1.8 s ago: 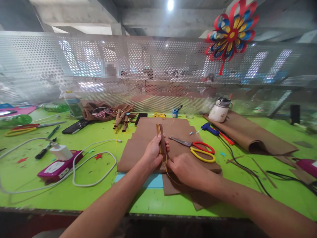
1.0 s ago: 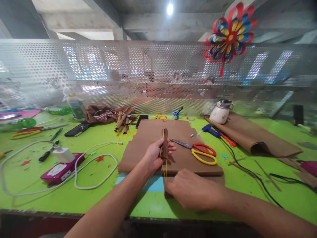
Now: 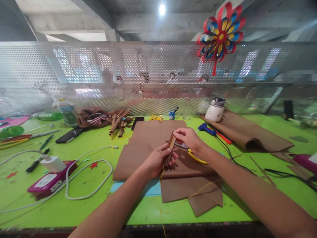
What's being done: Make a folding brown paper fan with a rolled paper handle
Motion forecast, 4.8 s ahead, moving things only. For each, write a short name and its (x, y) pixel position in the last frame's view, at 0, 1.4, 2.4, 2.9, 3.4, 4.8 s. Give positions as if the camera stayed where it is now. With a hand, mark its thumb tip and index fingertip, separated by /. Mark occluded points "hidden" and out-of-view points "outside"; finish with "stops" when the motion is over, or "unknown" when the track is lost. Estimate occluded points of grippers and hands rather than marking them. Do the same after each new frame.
folded brown paper fan with yellow string: (170, 147) (169, 144) (157, 139) (159, 140) (160, 144) (163, 144)
left hand: (174, 149)/(176, 148) (172, 148)/(176, 150) (159, 141)/(161, 138) (160, 142)/(163, 139) (162, 145)/(165, 144) (166, 147)/(167, 147)
right hand: (173, 134)/(172, 136) (173, 136)/(175, 142) (163, 166)/(166, 173) (169, 182)/(165, 183) (166, 227)/(168, 225) (190, 139)/(191, 145)

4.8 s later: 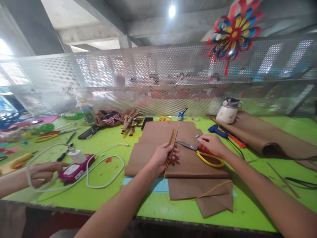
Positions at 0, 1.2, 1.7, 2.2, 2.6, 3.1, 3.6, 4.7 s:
blue hot glue gun: (218, 131) (218, 131) (214, 128) (208, 130) (197, 135) (198, 134) (199, 135) (201, 134)
right hand: (198, 140)/(200, 146) (216, 127)/(216, 128) (213, 129)/(215, 126) unknown

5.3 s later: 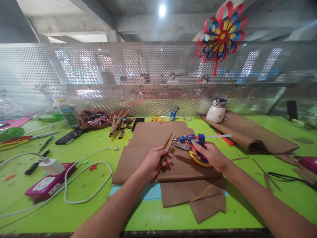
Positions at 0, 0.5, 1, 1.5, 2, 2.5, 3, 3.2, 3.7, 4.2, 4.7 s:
blue hot glue gun: (193, 140) (191, 142) (191, 142) (192, 142) (190, 144) (190, 142) (190, 140) (192, 139) (196, 136) (192, 139) (198, 134)
right hand: (194, 144)/(197, 155) (192, 146)/(195, 158) (191, 146)/(194, 157) (192, 146)/(198, 158) (190, 148)/(196, 162) (191, 146)/(193, 157) (191, 144)/(188, 151) (193, 142)/(190, 149) (196, 139)/(193, 144) (193, 142)/(191, 149) (198, 137)/(195, 143)

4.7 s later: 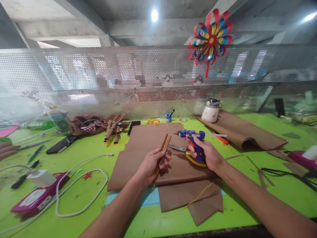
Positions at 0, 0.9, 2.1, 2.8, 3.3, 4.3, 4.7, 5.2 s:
folded brown paper fan with yellow string: (163, 148) (162, 148) (163, 149) (165, 150) (165, 150) (171, 154) stops
blue hot glue gun: (194, 136) (190, 139) (186, 144) (198, 133) (205, 137) (209, 139) stops
left hand: (166, 152)/(168, 152) (165, 152)/(167, 151) (165, 151)/(169, 152) (166, 154)/(170, 153) (168, 155)/(170, 157) (173, 158)/(176, 156) (172, 162)/(175, 157) (173, 153)/(174, 159)
right hand: (193, 138)/(191, 145) (191, 142)/(188, 149) (188, 146)/(185, 153) (194, 135)/(196, 141) (205, 139)/(206, 136) (171, 142)/(174, 134) (173, 142)/(174, 137) (172, 144)/(173, 138)

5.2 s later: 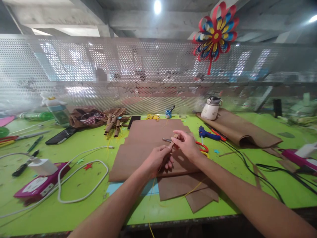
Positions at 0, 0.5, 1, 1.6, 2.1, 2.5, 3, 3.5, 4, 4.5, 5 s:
folded brown paper fan with yellow string: (169, 148) (169, 148) (169, 148) (170, 149) (169, 150) (170, 150) (171, 151) (169, 151) (158, 143) (156, 141) (155, 140)
loose yellow string: (191, 192) (191, 192) (191, 192) (191, 192) (191, 192) (191, 192) (191, 192) (197, 186) (173, 204) (171, 203) (174, 202)
left hand: (173, 146)/(173, 153) (172, 150)/(171, 154) (172, 150)/(171, 154) (172, 150)/(171, 154) (168, 149)/(173, 154) (170, 150)/(174, 155) (171, 148)/(177, 154) (169, 146)/(174, 148) (158, 140)/(162, 141) (157, 138)/(160, 138) (156, 137)/(160, 137)
right hand: (172, 138)/(172, 132) (175, 136)/(173, 134) (177, 134)/(175, 134) (175, 134)/(174, 135) (172, 143)/(171, 134) (174, 139)/(172, 133) (171, 141)/(167, 133) (170, 138)/(168, 132) (166, 160)/(167, 162) (165, 168)/(167, 170) (166, 174)/(167, 178)

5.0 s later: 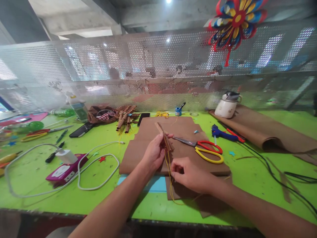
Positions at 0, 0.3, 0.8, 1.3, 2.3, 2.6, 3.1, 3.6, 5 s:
folded brown paper fan with yellow string: (163, 138) (165, 140) (170, 142) (172, 143) (170, 146) (170, 146) (170, 145) (170, 147) (173, 149)
blue hot glue gun: (223, 134) (223, 134) (223, 134) (223, 134) (223, 134) (223, 134) (223, 129) (223, 125) (196, 144)
loose yellow string: (181, 204) (184, 203) (189, 198) (198, 185) stops
left hand: (164, 135)/(168, 135) (165, 136)/(170, 137) (169, 137)/(180, 140) (172, 139)/(178, 144) (170, 142)/(174, 146) (170, 141)/(174, 145) (170, 142)/(174, 146) (170, 143)/(175, 147) (175, 146)/(179, 154)
right hand: (173, 173)/(174, 177) (179, 165)/(180, 170) (179, 160)/(178, 162) (183, 154)/(183, 153) (200, 146)/(198, 145) (204, 151)/(195, 145) unknown

